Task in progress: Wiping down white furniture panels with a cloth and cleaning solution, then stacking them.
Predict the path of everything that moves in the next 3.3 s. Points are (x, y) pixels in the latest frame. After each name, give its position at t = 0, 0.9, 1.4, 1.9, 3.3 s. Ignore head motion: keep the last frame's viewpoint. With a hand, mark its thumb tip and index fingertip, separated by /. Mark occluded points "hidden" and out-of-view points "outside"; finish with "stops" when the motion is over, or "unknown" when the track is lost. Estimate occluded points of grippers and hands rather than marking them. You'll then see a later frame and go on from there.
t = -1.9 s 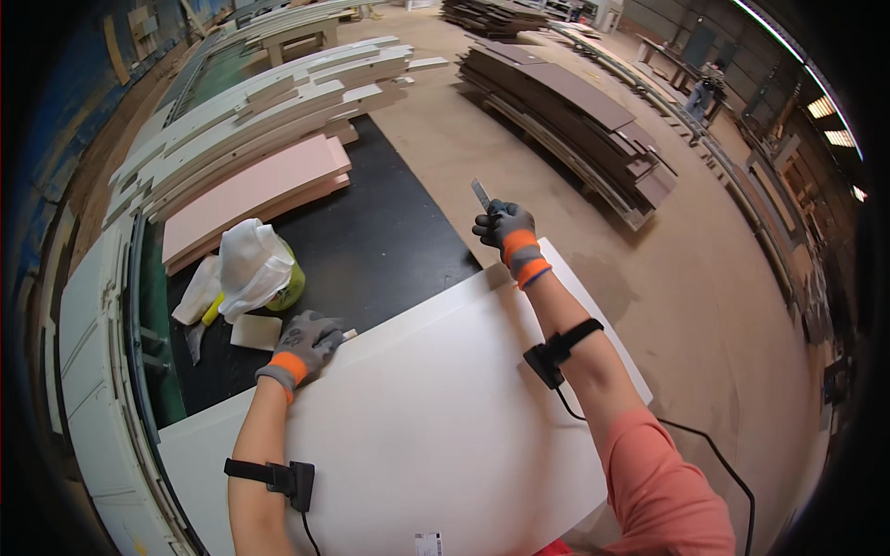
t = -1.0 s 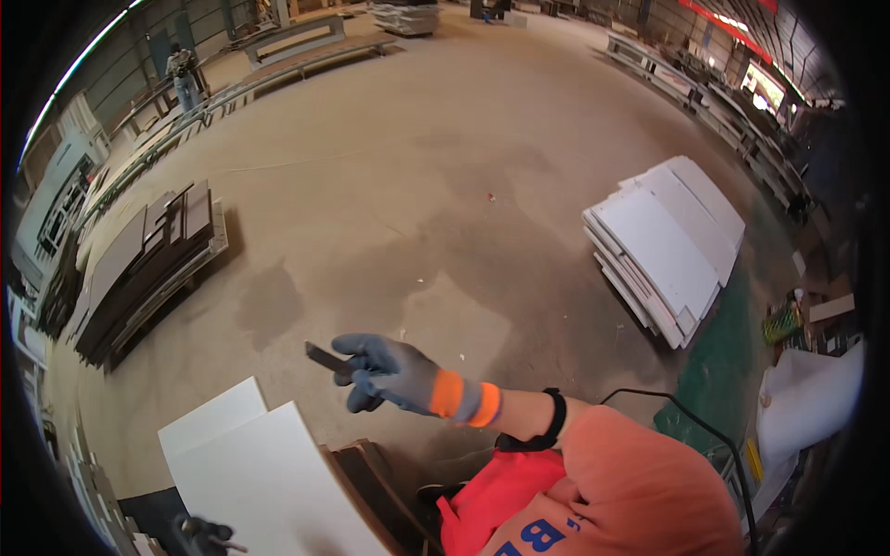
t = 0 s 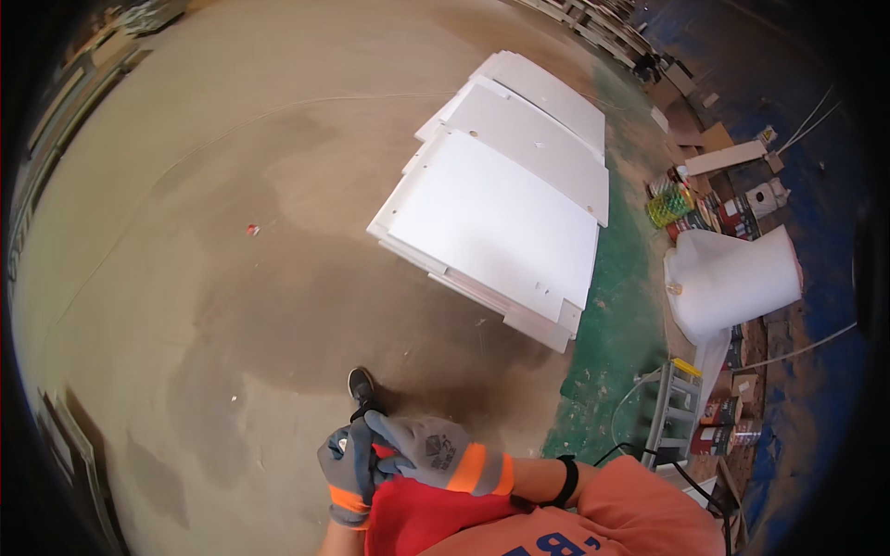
flat metal scraper blade: (470, 391) (489, 190) (476, 186) (438, 158) (422, 139)
white marker pen: (342, 445) (438, 223) (433, 215) hidden (400, 211)
white furniture panel with notched corner: (489, 229) (489, 229) (490, 231) hidden (453, 232)
left hand: (361, 426)/(376, 437) (445, 201)/(445, 213) (434, 199)/(438, 211) unknown
right hand: (389, 464)/(372, 413) (488, 186)/(480, 195) (476, 183)/(469, 191) (445, 156)/(438, 161) (425, 134)/(420, 139)

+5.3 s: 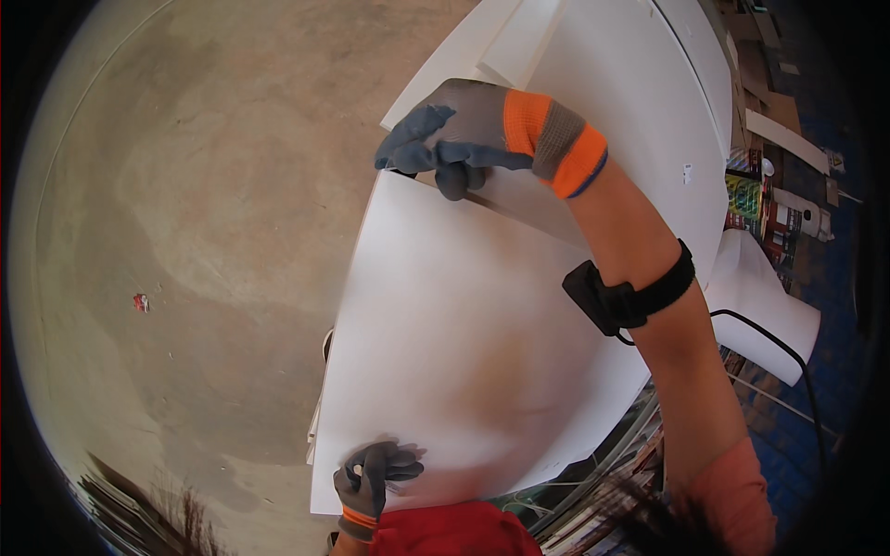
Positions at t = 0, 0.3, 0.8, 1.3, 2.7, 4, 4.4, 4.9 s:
flat metal scraper blade: (403, 174) (405, 174) (405, 173) (399, 172) (449, 186) hidden hidden hidden
white marker pen: (362, 471) (361, 470) (361, 471) (361, 471) (361, 468) (304, 366) (326, 344) (333, 339)
white furniture panel with notched corner: (466, 345) (468, 345) (468, 345) (466, 346) (470, 353) (504, 327) (516, 337) (528, 349)
left hand: (376, 450)/(395, 446) (377, 450)/(396, 446) (375, 448)/(394, 447) (374, 448)/(393, 447) (372, 444)/(388, 443) (311, 290)/(310, 288) (354, 268)/(342, 284) (376, 271)/(360, 290)
right hand: (439, 157)/(412, 168) (441, 158)/(411, 169) (425, 157)/(406, 166) (441, 154)/(421, 169) (499, 223)/(461, 195) (611, 413)/(605, 408) (615, 420)/(608, 412) (531, 470)/(516, 459)

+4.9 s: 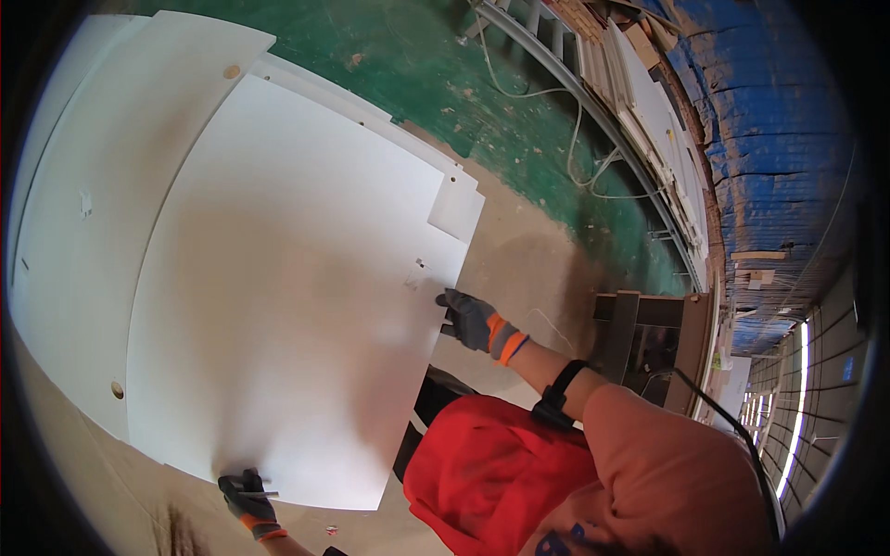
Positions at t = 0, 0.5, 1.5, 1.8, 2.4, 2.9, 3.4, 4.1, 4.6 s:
white marker pen: (259, 493) (268, 488) (282, 487) (283, 490) (277, 469) (270, 469) (353, 451) (677, 318) (707, 343)
white furniture panel with notched corner: (292, 299) (281, 309) (269, 310) (260, 336) (310, 299) stops
left hand: (220, 476)/(233, 477) (229, 471)/(238, 475) (232, 471)/(239, 469) (234, 475)/(238, 468) (234, 463)/(244, 451) (229, 462)/(243, 453) (334, 420)/(343, 420) (680, 329)/(671, 324) (682, 214)/(676, 214)
right hand: (449, 289)/(439, 294) (441, 279)/(433, 290) (446, 264)/(436, 277) (490, 284)/(485, 295) (523, 357)/(510, 364) (528, 369)/(516, 374) (536, 378)/(528, 372) (665, 334)/(658, 332) (701, 348)/(699, 342)

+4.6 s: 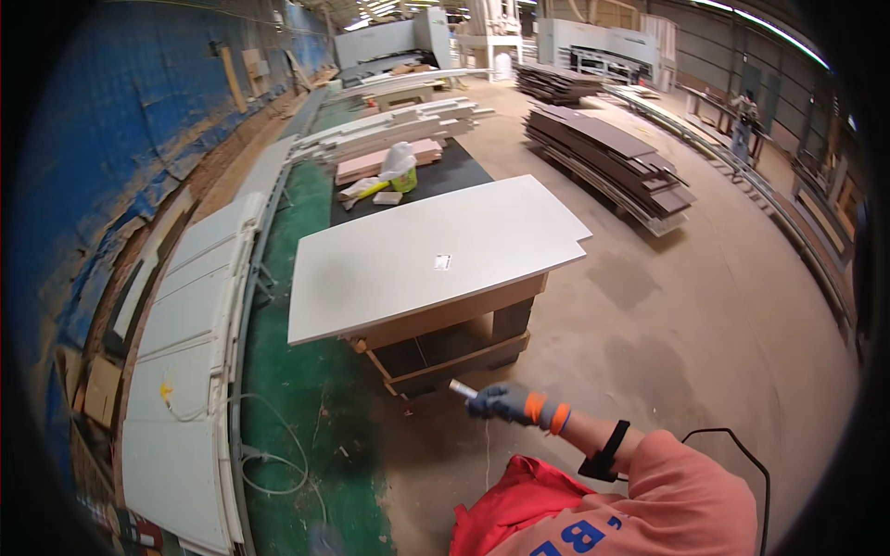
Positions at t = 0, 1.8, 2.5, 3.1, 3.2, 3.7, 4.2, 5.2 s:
white marker pen: (463, 389) hidden hidden (433, 186) stops
white wiping cloth: (398, 160) hidden (342, 266) (377, 242) (380, 250) (432, 225) (514, 213) (556, 217)
left hand: (313, 525)/(312, 518) (322, 316)/(310, 306) (326, 258)/(329, 259) (375, 235)/(379, 227) (383, 234)/(386, 228) (374, 233)/(371, 223) (417, 214)/(415, 216) (442, 224)/(441, 209)
right hand: (483, 407)/(471, 410) (356, 229)/(340, 214) (348, 243)/(339, 265) (408, 240)/(407, 239) (412, 249)/(411, 252) (465, 238)/(460, 243) (532, 248)/(535, 254) (548, 263)/(557, 242)

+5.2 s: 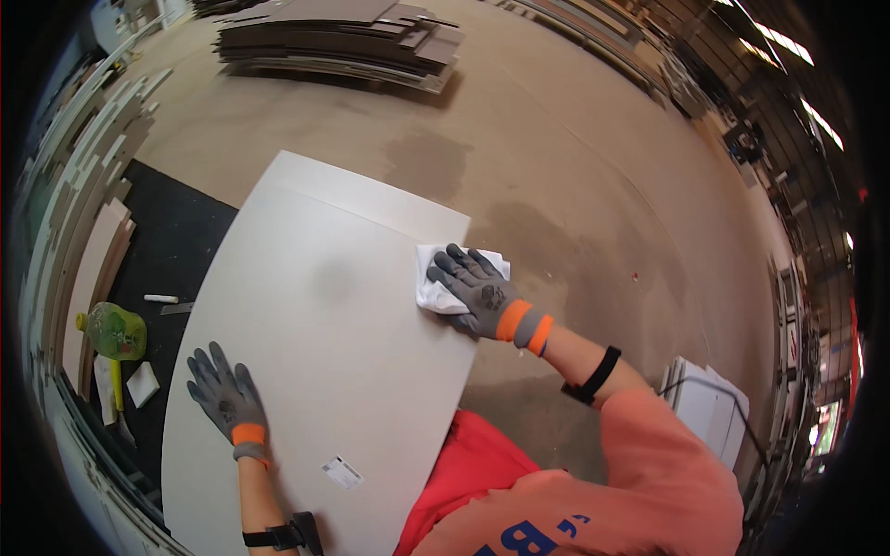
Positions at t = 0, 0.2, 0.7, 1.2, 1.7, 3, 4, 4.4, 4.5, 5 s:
white wiping cloth: (453, 278) (344, 230) (409, 252) (468, 278) (254, 198) (176, 301) (170, 302) (208, 249) (239, 207) (264, 201)
left hand: (234, 368)/(208, 345) (237, 378)/(208, 353) (241, 381)/(211, 354) (230, 381)/(202, 360) outside (121, 344)/(99, 338) (125, 337)/(109, 312) (138, 334)/(113, 328) (129, 344)/(109, 338) (139, 381)/(108, 392)
right hand: (444, 317)/(431, 271) (342, 258)/(330, 217) (417, 286)/(403, 244) (479, 318)/(457, 300) (250, 232)/(252, 194) (179, 274)/(166, 289) (179, 261)/(154, 286) (224, 213)/(192, 222) (250, 180)/(225, 188) (267, 222)/(264, 186)

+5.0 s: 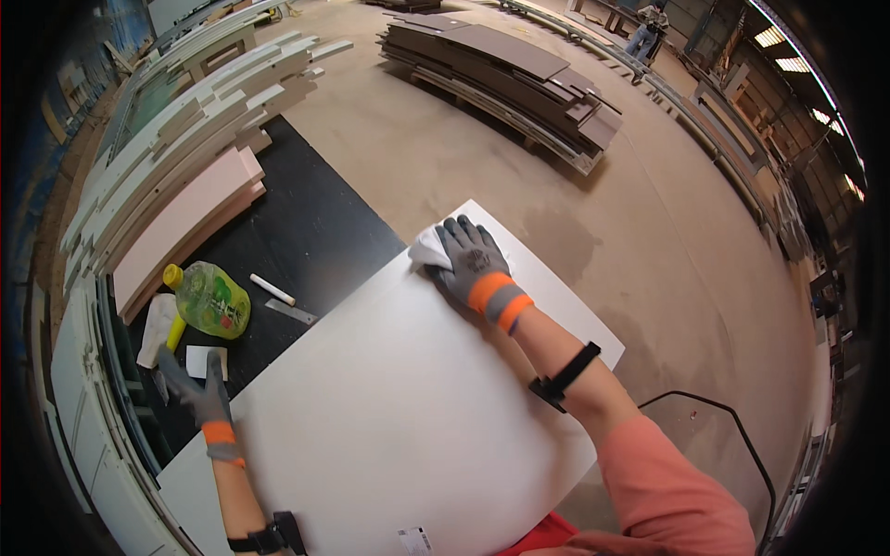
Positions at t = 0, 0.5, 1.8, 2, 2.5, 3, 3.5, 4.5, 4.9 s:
white wiping cloth: (437, 247) (394, 288) (196, 482) (179, 513) (213, 444) (216, 507) (220, 500) (183, 473) outside
left hand: (208, 356)/(162, 347) (273, 397)/(236, 371) outside outside outside outside outside outside outside
right hand: (433, 271)/(441, 230) (374, 322)/(383, 277) (202, 504)/(181, 465) (194, 531)/(172, 508) (216, 464)/(207, 427) (239, 526)/(207, 498) (233, 513)/(205, 483) (194, 488)/(174, 453) outside

